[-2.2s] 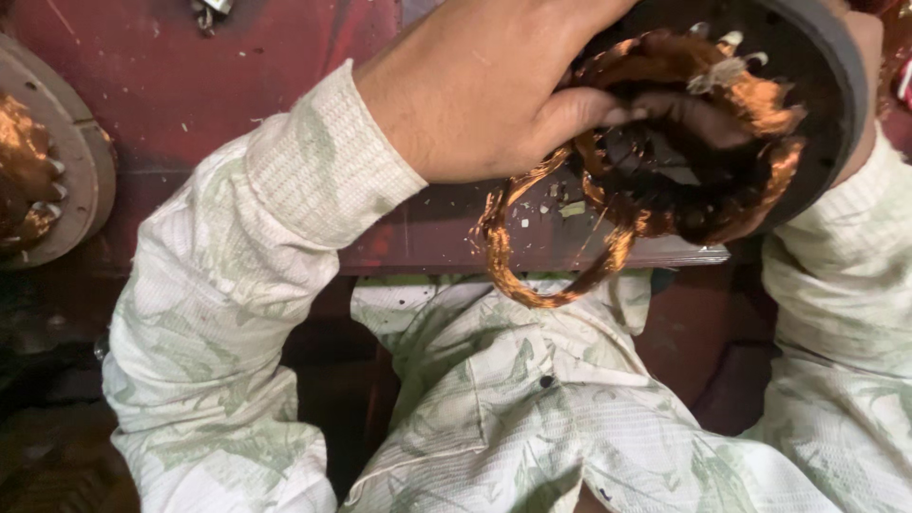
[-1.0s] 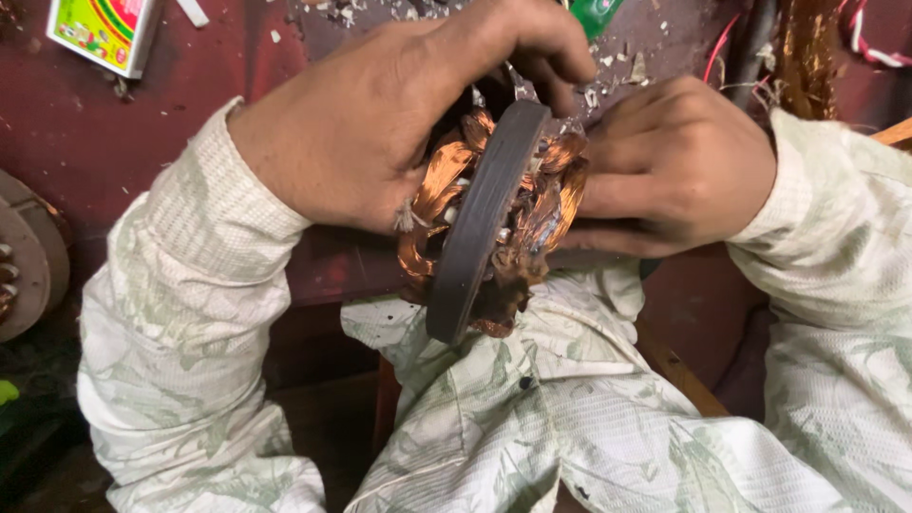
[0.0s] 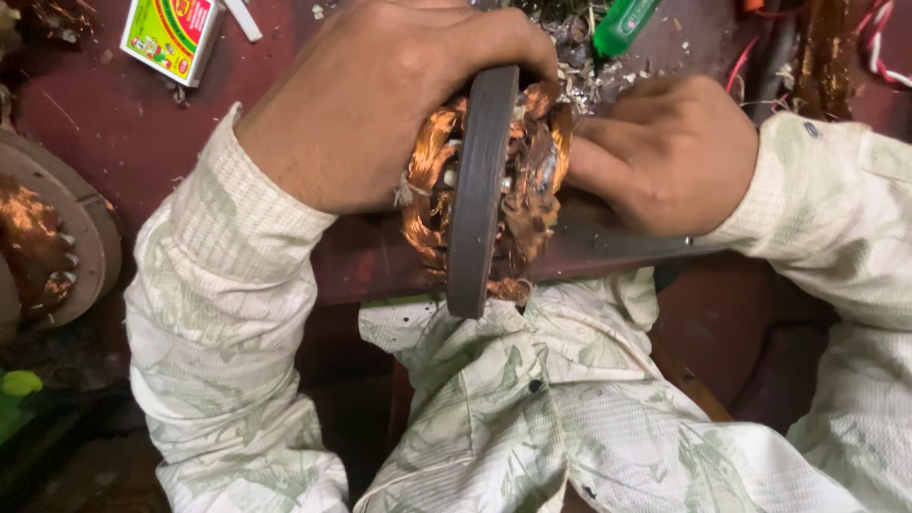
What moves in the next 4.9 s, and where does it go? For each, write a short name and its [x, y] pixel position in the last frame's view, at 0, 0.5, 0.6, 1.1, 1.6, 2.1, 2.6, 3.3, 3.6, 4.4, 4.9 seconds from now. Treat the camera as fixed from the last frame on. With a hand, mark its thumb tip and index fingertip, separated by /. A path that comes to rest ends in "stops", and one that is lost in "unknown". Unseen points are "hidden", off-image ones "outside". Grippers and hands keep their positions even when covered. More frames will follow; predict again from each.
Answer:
dark metal stator ring with copper windings: [484, 190] [475, 196] [475, 199] [482, 198] [487, 207] [481, 207] [510, 198] [479, 194] stops
left hand: [499, 124]/[525, 72] [501, 123]/[527, 75] [500, 129]/[530, 79] [492, 119]/[526, 77] [498, 133]/[532, 88] [484, 127]/[520, 93] [493, 119]/[519, 78] [460, 99]/[502, 44] [442, 190]/[414, 155] [475, 222]/[473, 181] [479, 223]/[468, 181]
right hand: [579, 183]/[561, 154] [603, 180]/[554, 172] [597, 178]/[555, 170] [573, 179]/[541, 137] [557, 215]/[552, 175] [557, 208]/[548, 160] [541, 210]/[534, 156] [553, 204]/[571, 166] [550, 203]/[565, 169] [538, 208]/[544, 168] [541, 214]/[546, 162]

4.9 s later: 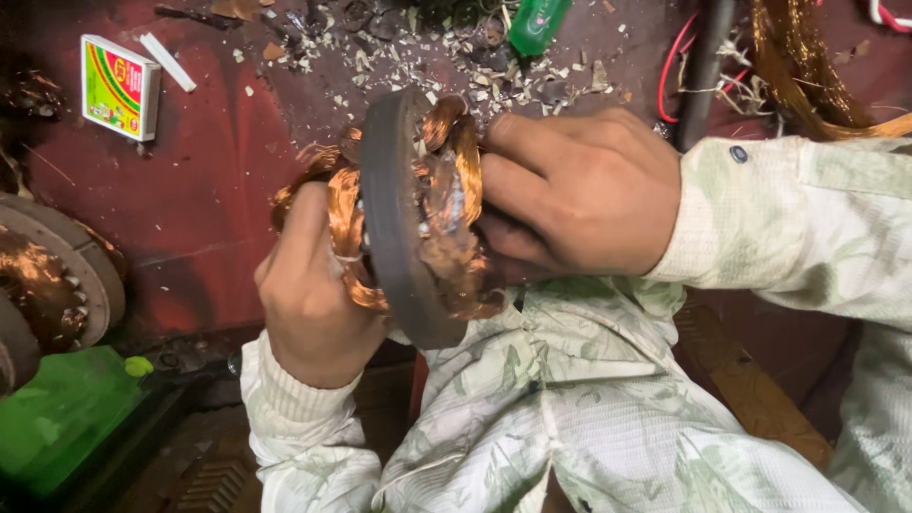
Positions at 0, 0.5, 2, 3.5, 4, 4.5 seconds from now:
dark metal stator ring with copper windings: [410, 217] [403, 223] [415, 205] [395, 218] [393, 212] [396, 187]
left hand: [423, 242]/[397, 206] [416, 244]/[393, 197] [443, 246]/[389, 137] [425, 235]/[385, 140] [409, 231]/[371, 129] [415, 229]/[388, 159]
right hand: [491, 225]/[484, 173] [489, 239]/[483, 172] [503, 202]/[506, 152] [475, 217]/[440, 178] [475, 209]/[450, 171] [467, 203]/[467, 158]

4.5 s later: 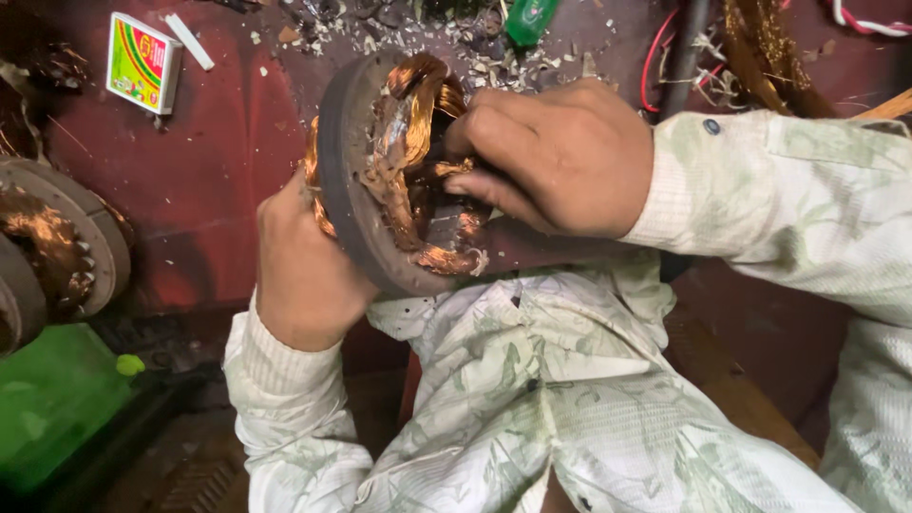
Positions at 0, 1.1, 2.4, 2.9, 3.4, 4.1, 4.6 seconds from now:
dark metal stator ring with copper windings: [395, 174] [419, 174] [418, 192] [419, 188] [417, 195] [422, 202] [426, 197]
loose loop of copper wire: hidden [322, 194] [348, 263] [362, 270] [362, 269] [363, 276] [366, 277]
left hand: [412, 215]/[388, 147] [387, 245]/[369, 247] [437, 171]/[455, 41] [430, 177]/[432, 54] [428, 176]/[437, 61] [440, 189]/[444, 81] [446, 178]/[444, 78]
right hand: [461, 191]/[460, 147] [515, 176]/[509, 134] [489, 148]/[509, 94] [504, 152]/[506, 92] [509, 152]/[499, 113] [510, 176]/[506, 138] [494, 175]/[498, 128]

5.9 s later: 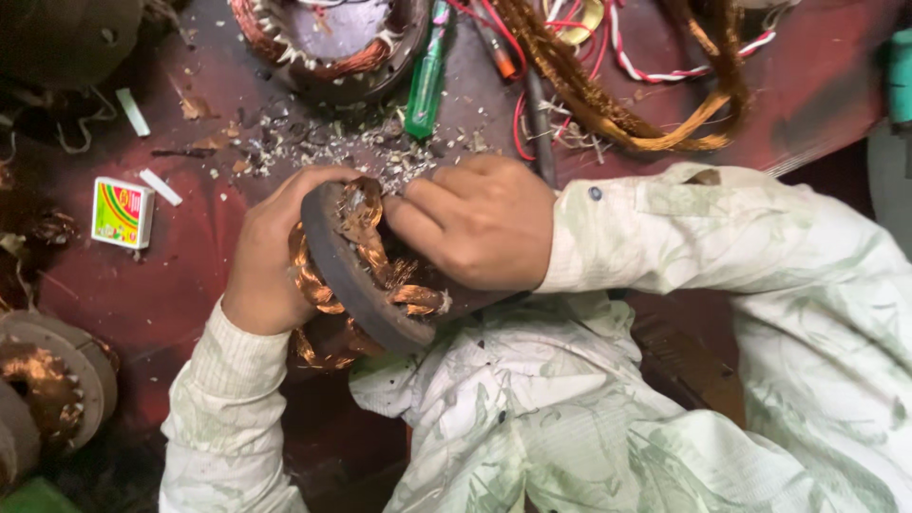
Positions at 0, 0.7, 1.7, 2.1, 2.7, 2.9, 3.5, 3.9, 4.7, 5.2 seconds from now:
dark metal stator ring with copper windings: [362, 264] [361, 263] [362, 245] [358, 250] [364, 252] [363, 247] [365, 255] [350, 247] [352, 243] [364, 236]
loose loop of copper wire: [331, 342] [328, 346] [335, 331] [335, 333] [338, 330] [339, 331] [347, 329] [338, 332] [353, 323] [363, 316]
left hand: [368, 250]/[358, 180] [371, 247]/[361, 178] [371, 242]/[351, 166] [370, 237]/[354, 157] [375, 237]/[360, 157] [373, 238]/[356, 156] [357, 224]/[339, 146] [341, 206]/[304, 138] [341, 194]/[257, 136] [371, 229]/[247, 153]
right hand: [430, 247]/[407, 217] [423, 250]/[392, 224] [424, 239]/[407, 211] [420, 238]/[405, 211] [417, 248]/[411, 226] [415, 247]/[409, 222] [409, 278]/[388, 251] [422, 329]/[378, 243] [428, 330]/[386, 232] [421, 321]/[386, 203]

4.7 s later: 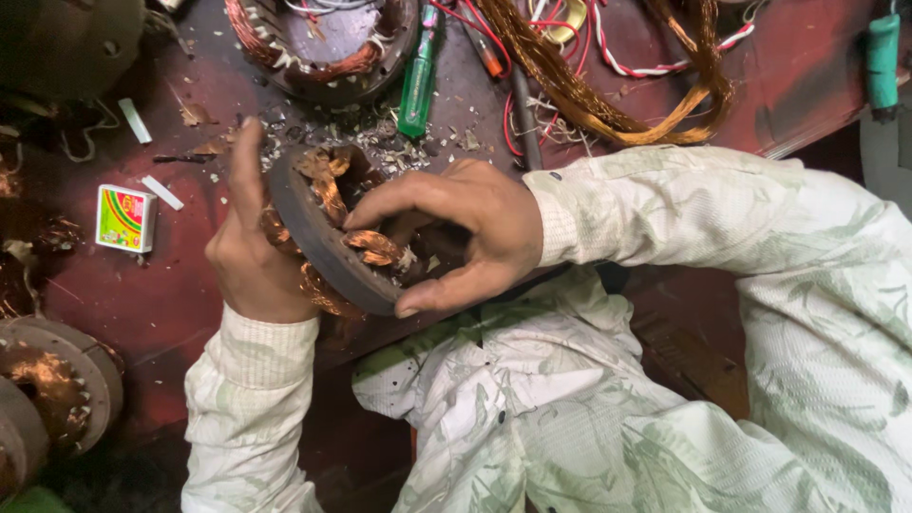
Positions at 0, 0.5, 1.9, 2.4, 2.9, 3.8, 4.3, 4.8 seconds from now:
dark metal stator ring with copper windings: [336, 231] [347, 221] [362, 171] [353, 173] [347, 211] [355, 212] [345, 216] [356, 199]
loose loop of copper wire: [341, 311] [351, 303] [333, 314] [319, 305] [319, 295] [277, 301] [254, 306] [273, 295]
left hand: [327, 190]/[242, 132] [355, 219]/[232, 146] [356, 408]/[333, 355] [336, 390]/[301, 357] [342, 293]/[292, 253] [329, 286]/[331, 249] [342, 297]/[335, 298] [341, 298]/[331, 262]
right hand: [413, 310]/[365, 214] [405, 301]/[365, 187] [429, 184]/[390, 96] [428, 233]/[386, 115] [413, 306]/[381, 188] [414, 313]/[385, 197] [406, 315]/[375, 194] [422, 291]/[398, 174]

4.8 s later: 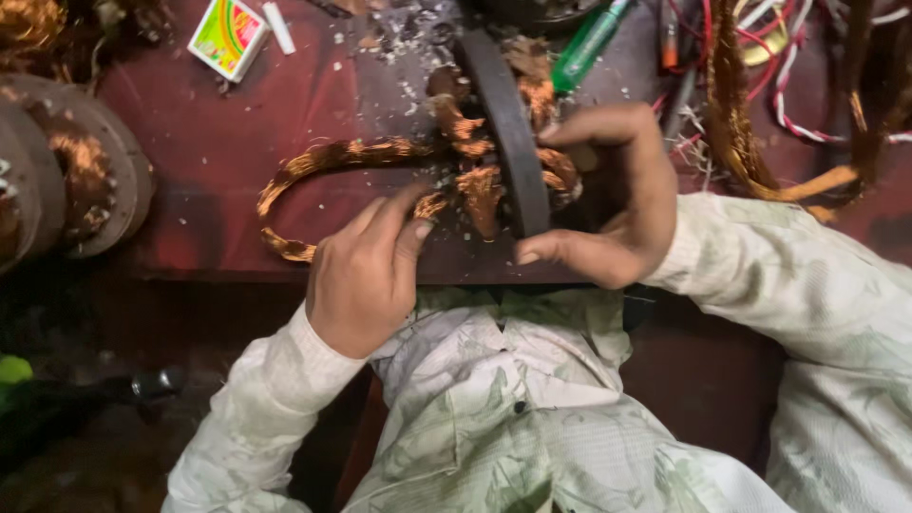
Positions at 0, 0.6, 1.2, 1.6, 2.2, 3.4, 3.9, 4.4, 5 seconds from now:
dark metal stator ring with copper windings: [502, 135] [512, 141] [511, 154] [514, 150] [491, 174] [514, 215] [518, 215] [512, 217] [505, 215]
loose loop of copper wire: [349, 200] [358, 211] [301, 216] [276, 215] hidden [326, 173] [331, 187] [342, 183] [344, 176]
left hand: [416, 231]/[422, 191] [427, 253]/[413, 210] [333, 264]/[337, 215] [257, 272]/[275, 230] [430, 173]/[430, 60] [532, 175]/[558, 101] [521, 184]/[553, 107] [522, 180]/[551, 116] [531, 180]/[553, 117]
right hand: [522, 256]/[563, 127] [545, 268]/[581, 143] [526, 277]/[554, 160] [529, 279]/[549, 165] [506, 309]/[500, 197] [531, 195]/[542, 122] [506, 189]/[525, 113] [545, 182]/[532, 133] [538, 178]/[523, 136]

